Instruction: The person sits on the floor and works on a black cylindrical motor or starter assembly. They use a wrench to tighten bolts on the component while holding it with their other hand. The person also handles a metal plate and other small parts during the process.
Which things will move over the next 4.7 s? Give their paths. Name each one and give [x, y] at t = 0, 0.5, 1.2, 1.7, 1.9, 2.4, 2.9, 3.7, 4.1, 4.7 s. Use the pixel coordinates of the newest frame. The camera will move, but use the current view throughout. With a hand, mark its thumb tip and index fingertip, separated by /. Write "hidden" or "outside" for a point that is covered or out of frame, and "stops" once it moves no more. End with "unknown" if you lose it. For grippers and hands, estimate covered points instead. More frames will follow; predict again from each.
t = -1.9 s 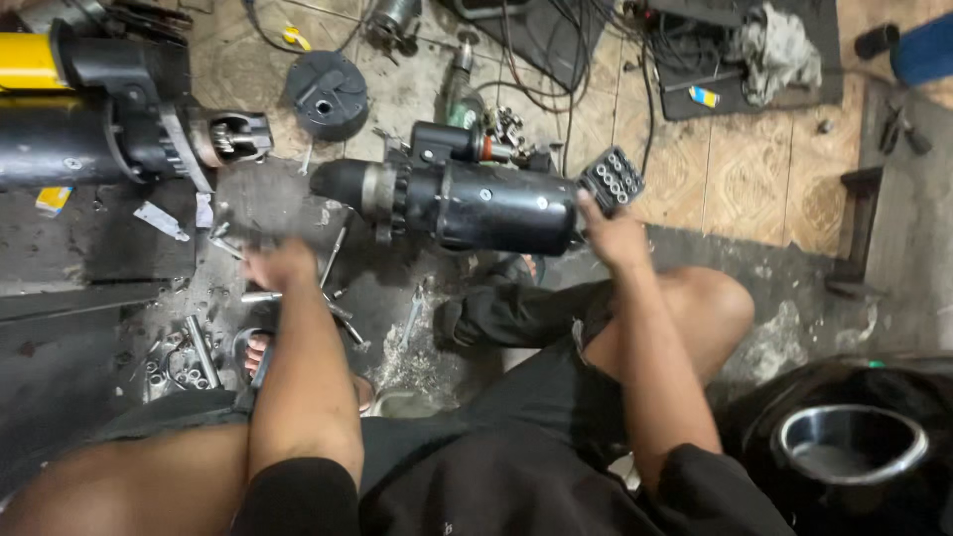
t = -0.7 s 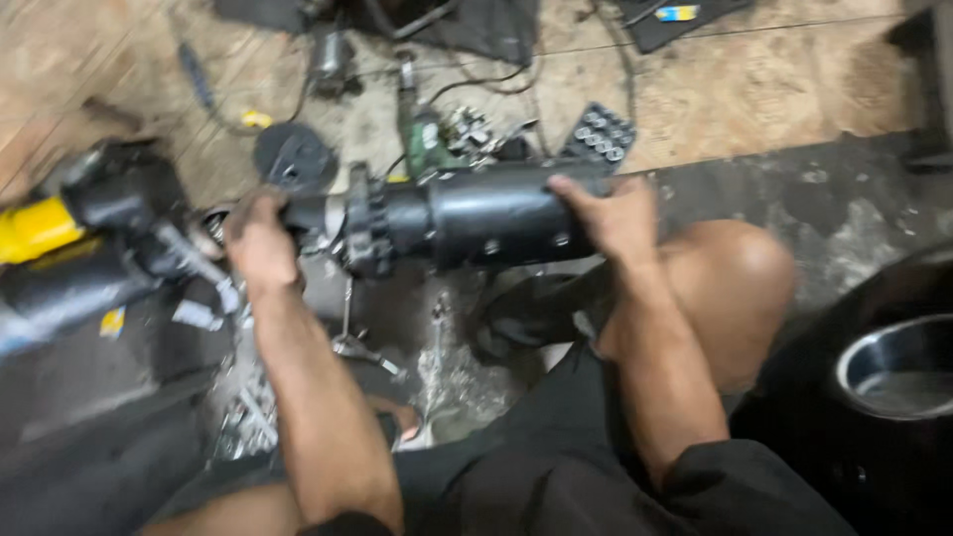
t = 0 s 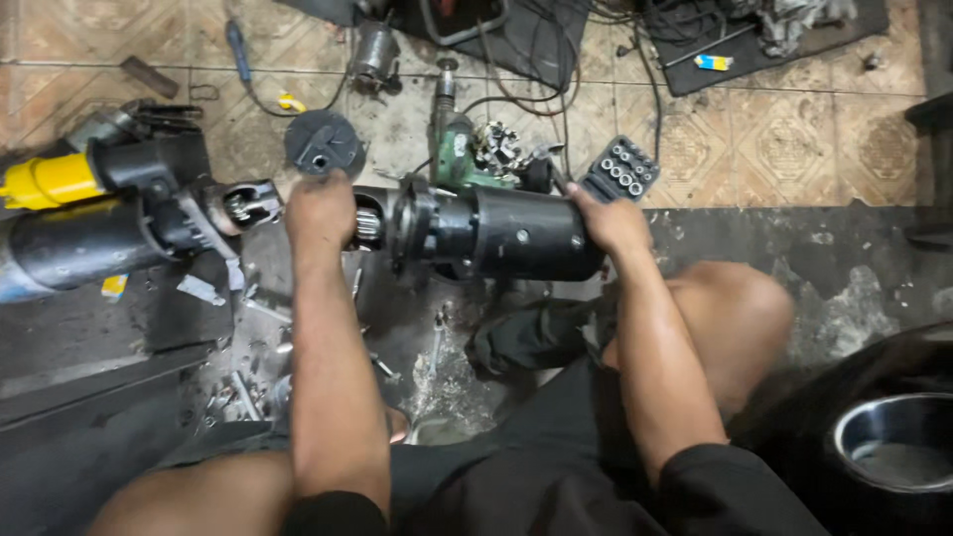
black starter motor: [476, 231] [479, 225] [481, 232] [476, 224] [477, 219] [474, 221] [472, 198] [497, 191] [490, 187] [478, 219]
left hand: [333, 173]/[341, 200] [350, 173]/[360, 174] [349, 185]/[361, 190] [335, 170]/[351, 178] [335, 159]/[350, 169] [331, 189]/[338, 200] [335, 149]/[339, 174] [357, 161]/[352, 164] [353, 166]/[357, 172] [323, 210]/[317, 230]
right hand: [571, 187]/[607, 218] [585, 181]/[607, 217] [592, 200]/[598, 239] [584, 186]/[590, 211] [578, 187]/[589, 206] [575, 173]/[590, 197] [561, 162]/[568, 177] [551, 143]/[556, 149] [549, 139]/[570, 147] [590, 141]/[589, 166]

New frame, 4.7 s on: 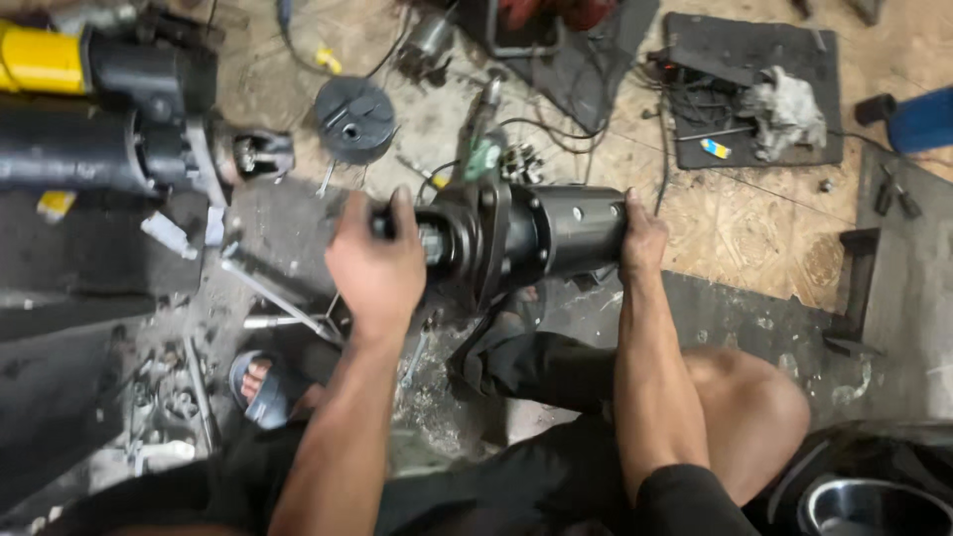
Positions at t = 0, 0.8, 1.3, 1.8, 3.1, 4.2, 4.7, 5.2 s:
black starter motor: [514, 238] [476, 266] [488, 257] [485, 260] [496, 251] [496, 251] [496, 251] [476, 236]
left hand: [399, 195]/[384, 214] [365, 226]/[355, 237] [372, 207]/[355, 225] [373, 196]/[364, 213] [338, 302]/[324, 287] [362, 327]/[345, 305] [354, 356]/[326, 331] [309, 410]/[269, 388]
right hand: [632, 190]/[620, 212] [612, 219]/[616, 245] [622, 209]/[616, 241] [697, 214]/[695, 212] [626, 221]/[635, 214] [649, 197]/[651, 195] [493, 240]/[483, 227] [471, 261]/[464, 257]

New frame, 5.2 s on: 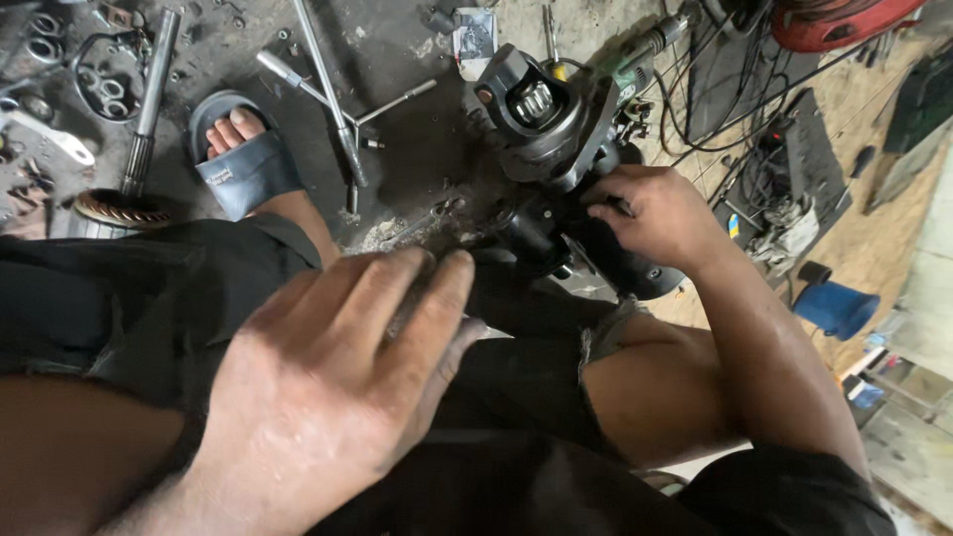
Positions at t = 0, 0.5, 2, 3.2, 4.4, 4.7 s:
black starter motor: [573, 171] [561, 174] [567, 185] [610, 205] [633, 212] [648, 221]
left hand: [482, 320]/[460, 263] [492, 247]/[480, 225] [594, 265]/[535, 248] [604, 222]/[614, 209] [614, 215]/[625, 210] [629, 201]/[640, 199]
right hand: [596, 209]/[588, 198] [578, 217]/[588, 202] [581, 207]/[598, 196] [498, 444]/[500, 434] [583, 419]/[568, 414] [533, 410]/[521, 406]

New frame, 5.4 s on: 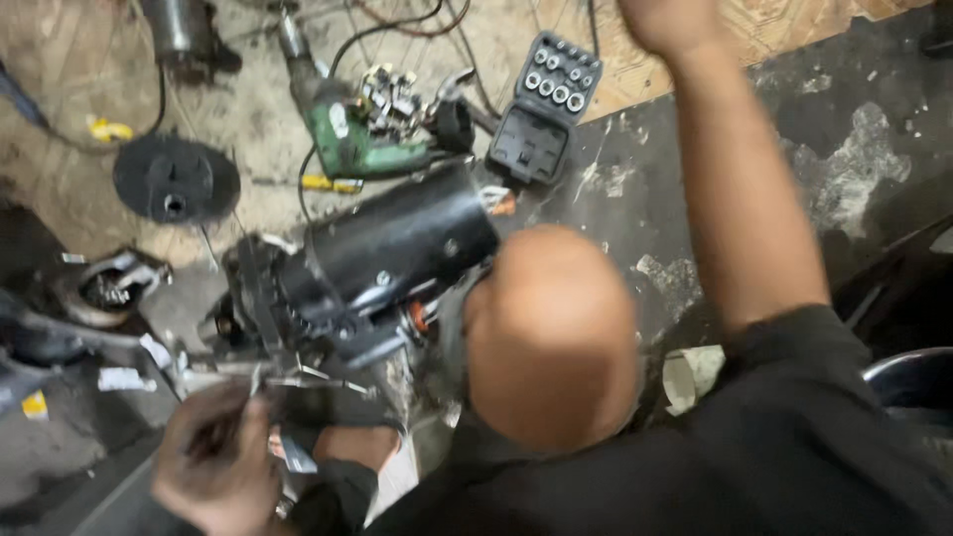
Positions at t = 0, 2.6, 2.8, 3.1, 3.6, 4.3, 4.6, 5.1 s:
black starter motor: [357, 268] [328, 287] [331, 288] [332, 292] [327, 295] [337, 294] [343, 277] [341, 265]
small silver bolt: [255, 380] hidden hidden outside outside outside outside hidden

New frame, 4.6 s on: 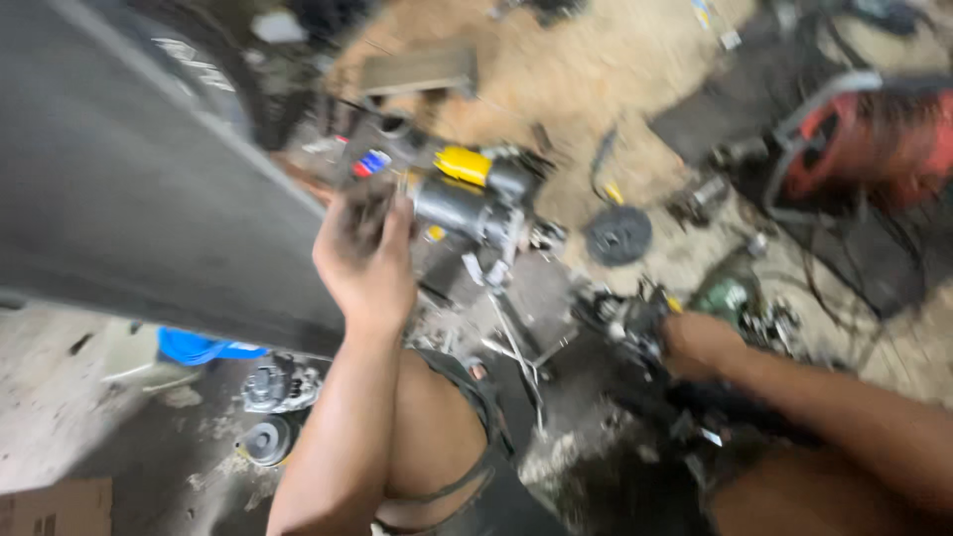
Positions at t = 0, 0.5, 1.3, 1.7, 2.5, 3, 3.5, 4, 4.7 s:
black starter motor: [677, 365] [686, 360] [693, 366] [701, 388] [722, 367] [716, 359] stops
long steel socket wrench: [514, 342] [514, 342] [514, 342] [514, 342] [514, 342] [514, 342] [514, 342] [514, 320] [503, 314]
small silver bolt: [402, 185] [372, 89] [451, 128] hidden hidden hidden hidden hidden hidden
left hand: [403, 202]/[393, 193] [380, 107]/[364, 98] [457, 135]/[453, 114] [518, 152]/[506, 164] [667, 362]/[686, 348] [650, 376]/[667, 356] [592, 277]/[587, 281] [539, 340]/[535, 339] [514, 358]/[506, 357]
right hand: [666, 360]/[679, 351] [671, 354]/[680, 344] [676, 358]/[687, 360] [684, 380]/[699, 374] outside [554, 506]/[553, 519] outside outside/[600, 535] [602, 532]/[588, 532]

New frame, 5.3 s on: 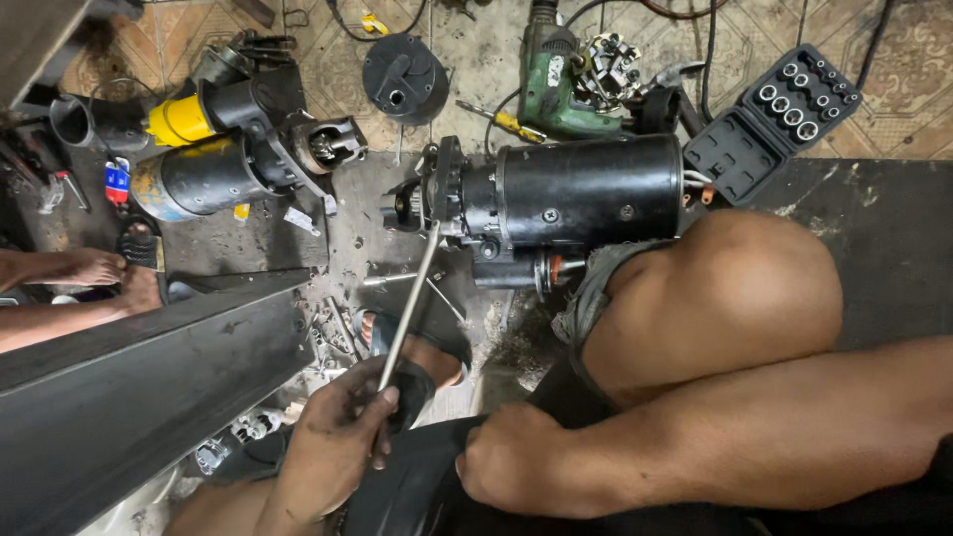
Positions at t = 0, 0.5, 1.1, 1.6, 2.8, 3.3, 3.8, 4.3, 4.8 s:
black starter motor: [539, 197] [539, 197] [539, 197] [533, 188] [495, 182] [500, 199] [522, 197] [530, 188] [530, 190]
long steel socket wrench: [408, 310] [391, 298] [386, 293] [408, 296] stops
left hand: [394, 392]/[398, 363] [390, 386]/[376, 349] [424, 329]/[416, 332] [436, 320]/[440, 315] [199, 335]/[168, 287] [245, 315]/[226, 256] [279, 286]/[266, 239] [272, 274]/[259, 232] [275, 281]/[263, 240]
right hand: [473, 467]/[485, 476] [500, 454]/[498, 446] [474, 303]/[472, 316] [483, 227]/[476, 229] [501, 218]/[487, 190] [471, 250]/[456, 223] [471, 242]/[466, 239] [473, 241]/[461, 240] [465, 240]/[462, 241]

